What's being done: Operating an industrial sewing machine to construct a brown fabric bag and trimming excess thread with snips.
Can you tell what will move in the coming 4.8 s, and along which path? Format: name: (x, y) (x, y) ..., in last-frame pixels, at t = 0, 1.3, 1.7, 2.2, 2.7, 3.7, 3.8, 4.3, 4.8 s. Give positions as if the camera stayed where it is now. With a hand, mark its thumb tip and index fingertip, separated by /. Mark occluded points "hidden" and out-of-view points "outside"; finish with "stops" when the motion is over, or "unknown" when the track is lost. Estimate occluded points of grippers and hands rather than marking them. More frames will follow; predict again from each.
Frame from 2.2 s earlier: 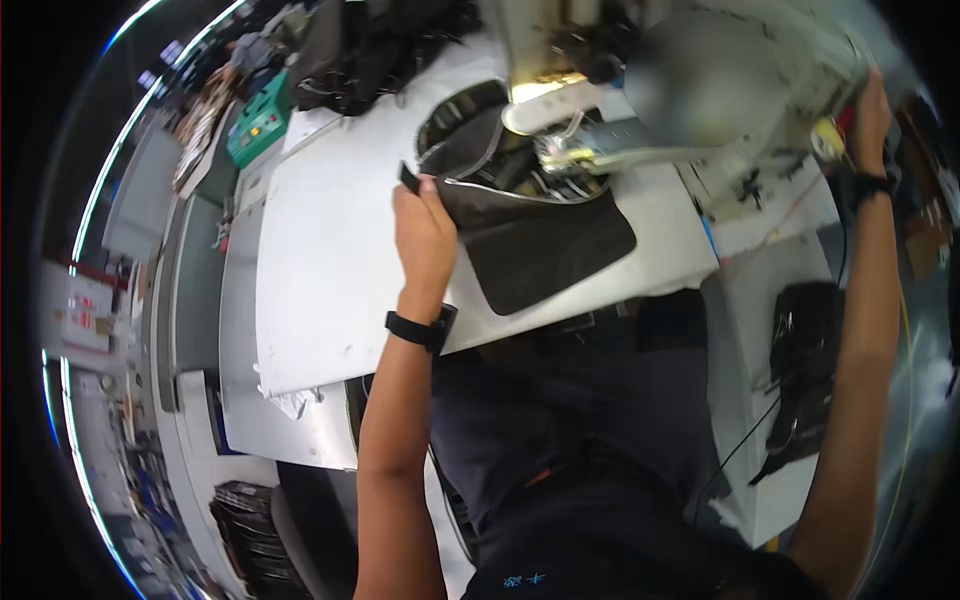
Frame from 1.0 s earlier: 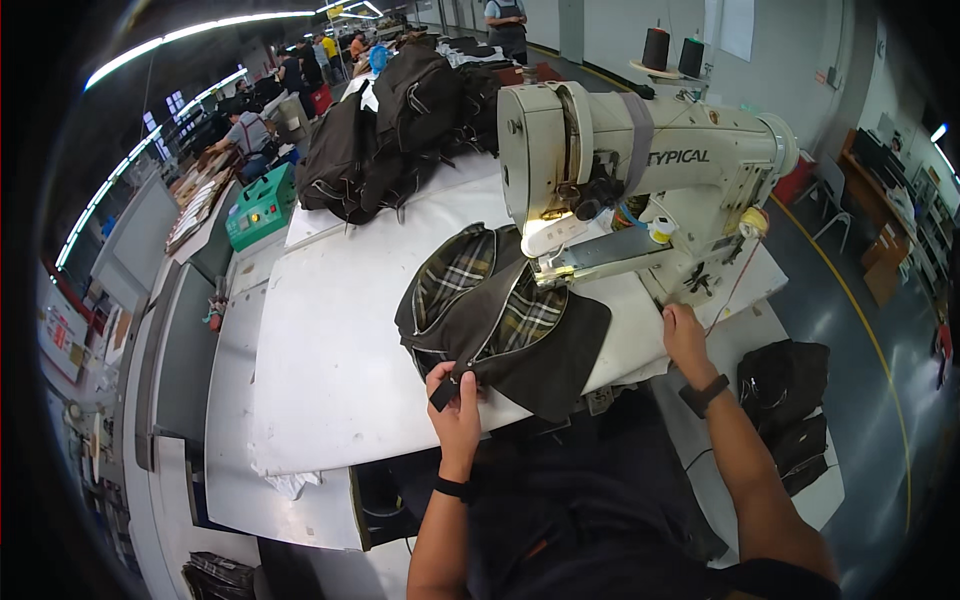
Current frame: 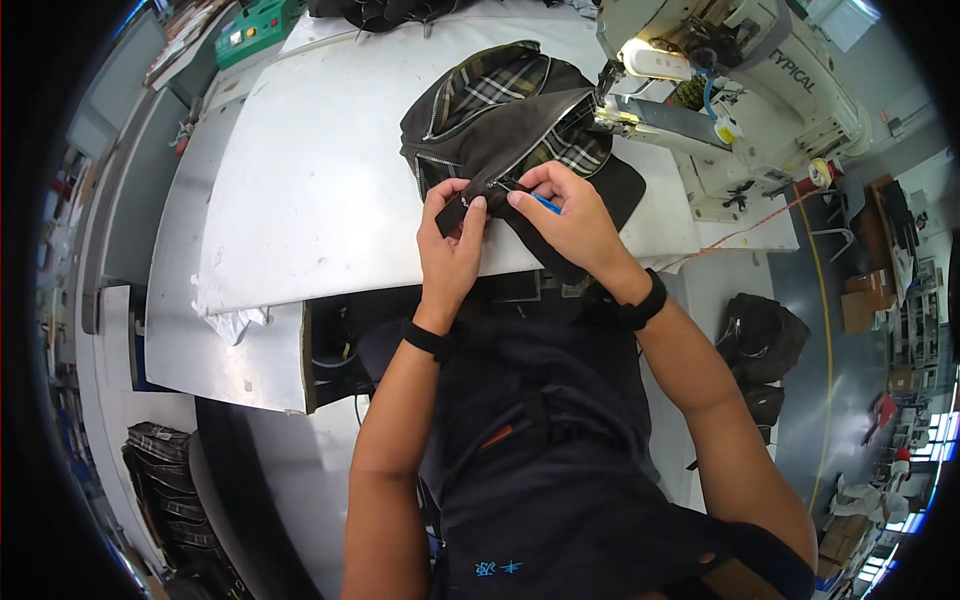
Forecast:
blue thread snips: (537, 199) (546, 176) (560, 184) (555, 164) (563, 170) (528, 191) (531, 199) (699, 240) (689, 213)
right hand: (516, 199)/(525, 188) (527, 194)/(533, 172) (539, 191)/(549, 172) (531, 176)/(541, 157) (541, 181)/(549, 162) (509, 199)/(517, 177) (506, 205)/(513, 188) (688, 238)/(685, 237) (692, 226)/(691, 217)

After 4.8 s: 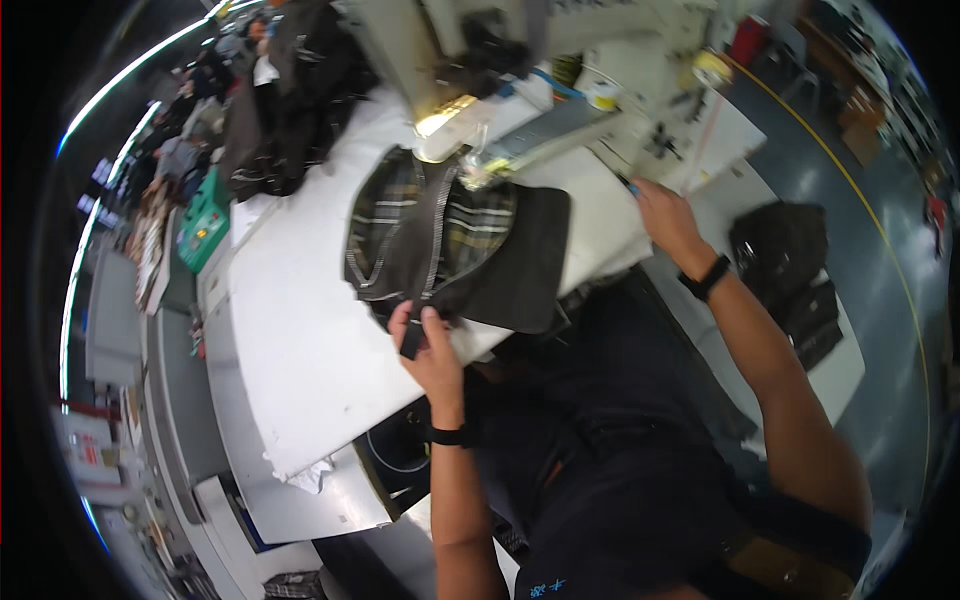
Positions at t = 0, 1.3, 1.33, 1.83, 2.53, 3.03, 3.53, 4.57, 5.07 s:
brown zippered bag with plaid lining: (450, 243) (421, 316) (420, 317) (391, 365) (420, 359) (444, 320) (447, 320) (469, 353) (468, 391)
blue thread snips: (630, 187) hidden hidden hidden (645, 205) stops
left hand: (428, 311)/(415, 303) (353, 370)/(364, 353) (348, 371)/(360, 353) (253, 363)/(298, 343) (297, 283)/(339, 289) (395, 309)/(290, 268) (327, 258)/(278, 215) (385, 283)/(385, 267) (383, 300)/(395, 287)
right hand: (643, 196)/(638, 187) (475, 291)/(461, 276) (474, 293)/(462, 279) (452, 372)/(448, 359) (413, 311)/(351, 265) (351, 224)/(321, 189) (334, 236)/(317, 209) (416, 255)/(408, 255) (411, 277)/(418, 285)

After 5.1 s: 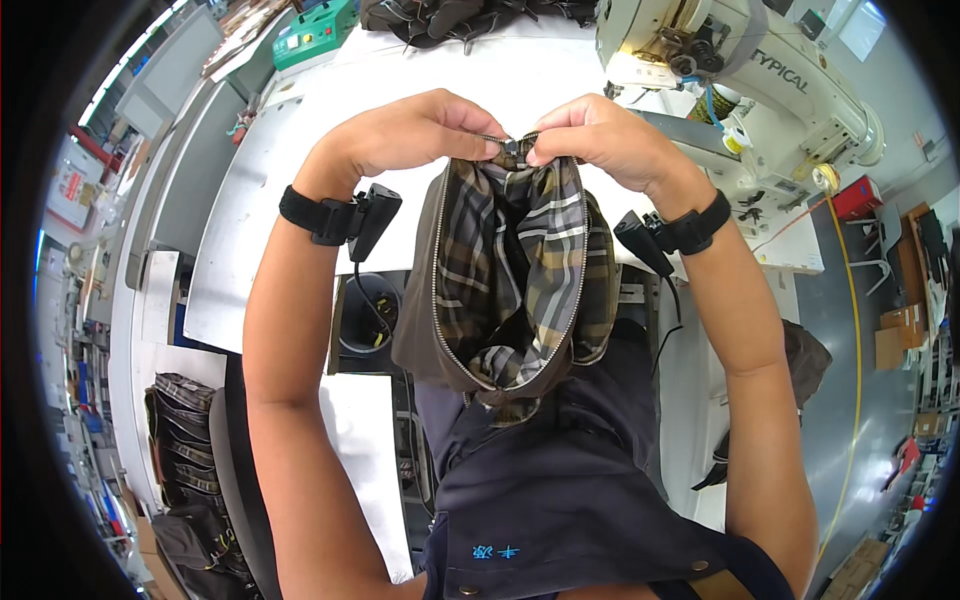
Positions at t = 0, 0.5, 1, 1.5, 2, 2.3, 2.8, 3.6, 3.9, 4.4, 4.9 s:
brown zippered bag with plaid lining: (507, 277) (501, 279) (505, 242) (529, 243) (453, 157) (427, 180) (454, 178) (464, 171) (509, 180) (510, 169) (515, 173)
left hand: (495, 153)/(504, 155) (485, 153)/(492, 153) (471, 132)/(467, 105) (460, 97)/(459, 110) (323, 25)/(339, 47) (304, 101)/(318, 123) (332, 82)/(334, 110) (351, 98)/(361, 97) (436, 103)/(438, 58) (530, 212)/(545, 184) (514, 226)/(513, 206)
right hand: (532, 151)/(529, 163) (525, 150)/(524, 163) (511, 131)/(497, 128) (513, 113)/(492, 74) (540, 150)/(545, 146) (544, 185)/(541, 205) (570, 163)/(571, 194) (573, 205)/(562, 234) (547, 201)/(532, 229) (566, 226)/(545, 233) (543, 240)/(545, 253)

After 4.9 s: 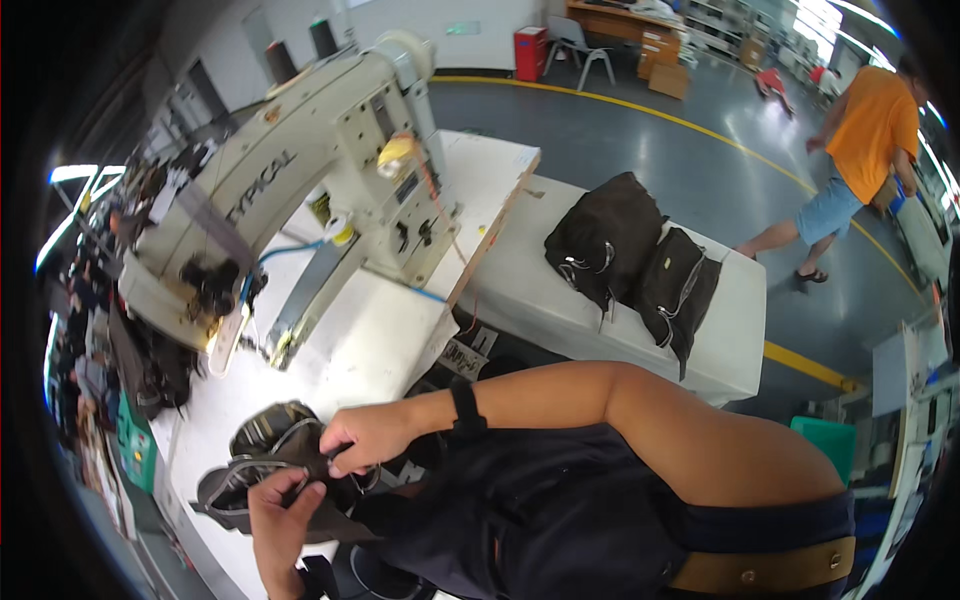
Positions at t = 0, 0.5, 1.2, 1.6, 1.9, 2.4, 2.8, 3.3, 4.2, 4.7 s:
brown zippered bag with plaid lining: (278, 465) (288, 429) (308, 483) (277, 502) (306, 532) (315, 523) (315, 508) (314, 498) (341, 534) (346, 539)
left hand: (316, 489)/(303, 478) (311, 470)/(299, 465) (314, 484)/(298, 465) (346, 535)/(317, 538) (267, 535)/(239, 544) (282, 552)/(263, 534) (263, 542)/(246, 519) (258, 533)/(241, 509) (300, 547)/(301, 535) (358, 553)/(366, 558)
right hand: (336, 475)/(351, 474) (313, 461)/(326, 459) (260, 463)/(262, 425) (258, 485)/(243, 472) (266, 506)/(251, 494) (267, 488)/(266, 476) (262, 458)/(269, 465) (261, 444)/(269, 454) (289, 518)/(280, 505) (304, 519)/(277, 505)

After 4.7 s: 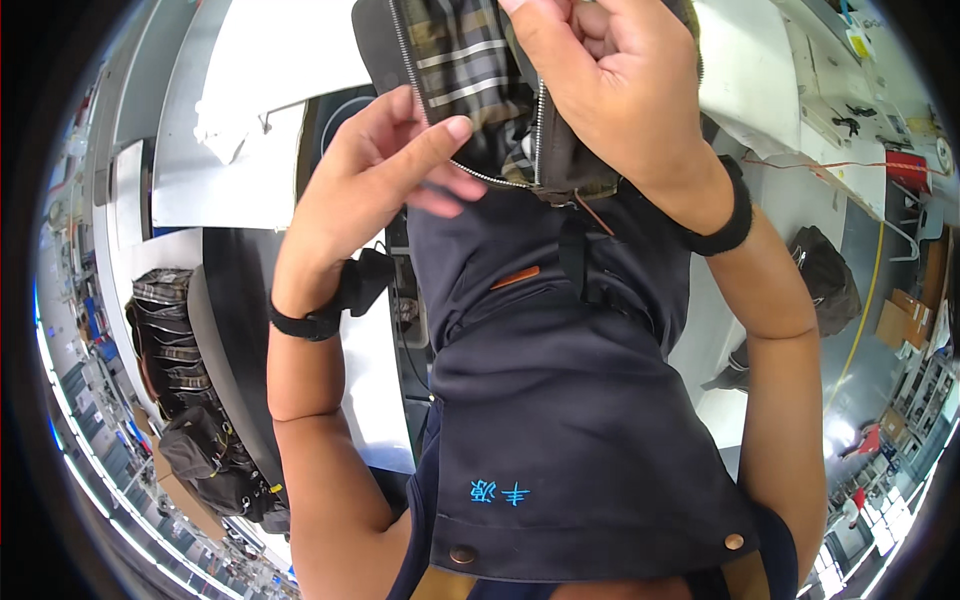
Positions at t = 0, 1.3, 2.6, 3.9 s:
brown zippered bag with plaid lining: (495, 90) (587, 20) (582, 77) (574, 67)
left hand: (463, 119)/(444, 131) outside outside outside
right hand: (519, 4)/outside outside outside outside

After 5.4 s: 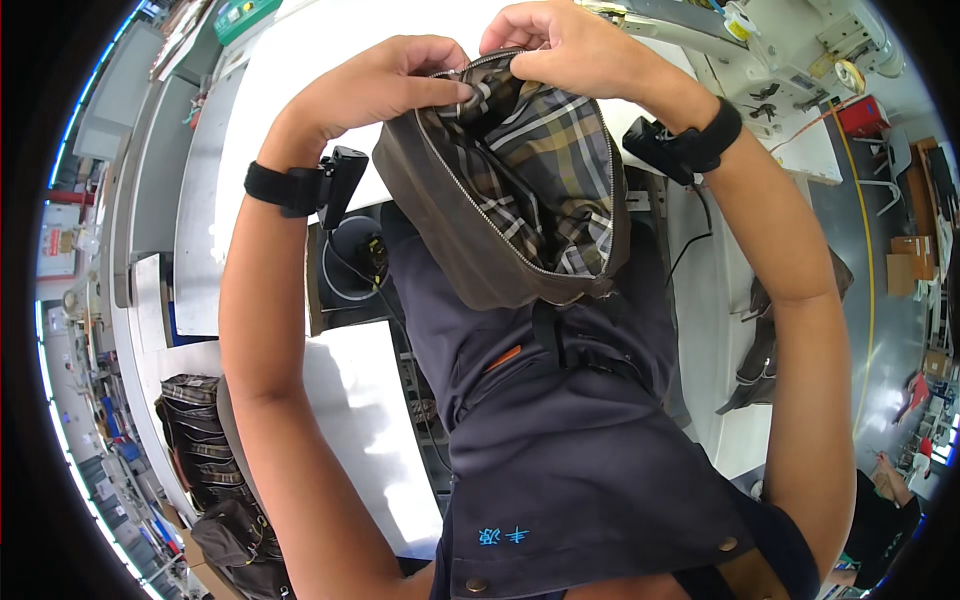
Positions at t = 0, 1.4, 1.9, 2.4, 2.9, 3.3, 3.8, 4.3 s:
brown zippered bag with plaid lining: (510, 187) (492, 186) (430, 98) (437, 133) (453, 108) (450, 114) (370, 60) (350, 54)
left hand: (474, 96)/(463, 92) (414, 94)/(419, 72) outside (344, 62)/(348, 31) (359, 14)/(344, 12) outside/(347, 11) outside unknown
right hand: (513, 74)/(488, 62) (426, 87)/(426, 80) (355, 24)/outside (404, 9)/(374, 7) outside outside (441, 193)/(501, 44) (412, 139)/(470, 49)

